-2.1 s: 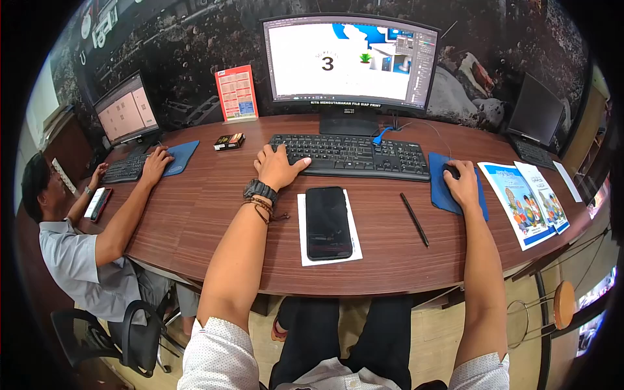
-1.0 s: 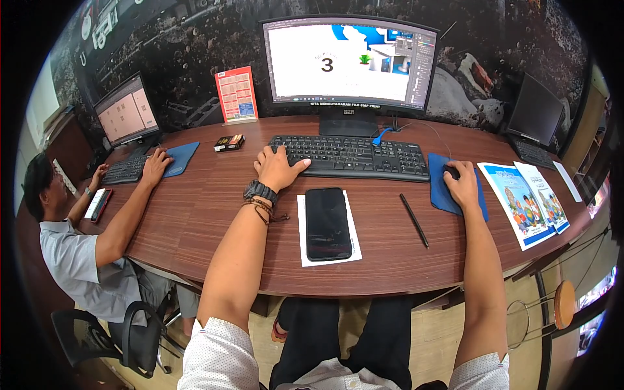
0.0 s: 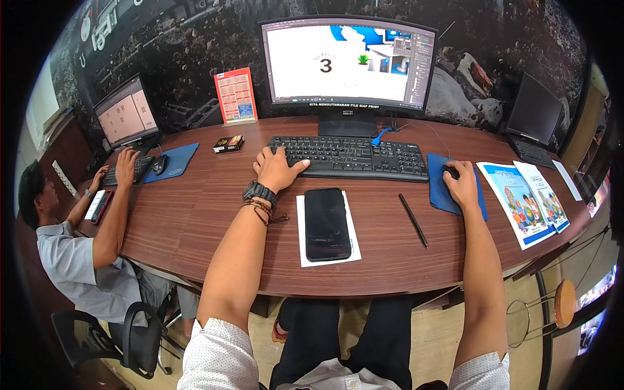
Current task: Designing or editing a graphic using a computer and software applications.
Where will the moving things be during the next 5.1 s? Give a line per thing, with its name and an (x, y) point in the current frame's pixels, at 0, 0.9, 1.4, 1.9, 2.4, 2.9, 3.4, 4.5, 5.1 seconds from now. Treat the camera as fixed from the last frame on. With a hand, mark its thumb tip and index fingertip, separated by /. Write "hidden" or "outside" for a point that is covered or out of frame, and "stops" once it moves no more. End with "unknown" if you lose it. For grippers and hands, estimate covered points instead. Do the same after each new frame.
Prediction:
right hand: (447, 175)/(450, 165) (446, 174)/(449, 164) (446, 174)/(450, 165) (446, 174)/(450, 164) (446, 175)/(449, 165) (442, 175)/(439, 164) (443, 175)/(437, 165) (449, 177)/(451, 167) (448, 177)/(451, 167)

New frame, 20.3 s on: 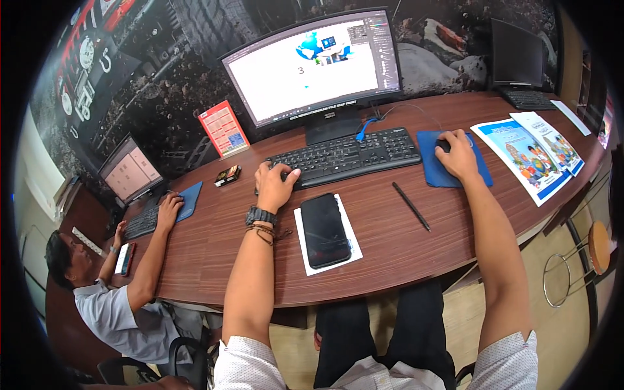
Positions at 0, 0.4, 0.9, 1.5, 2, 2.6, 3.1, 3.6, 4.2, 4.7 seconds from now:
left hand: (297, 173)/(287, 168) (301, 178)/(269, 165) (302, 178)/(270, 167) stops

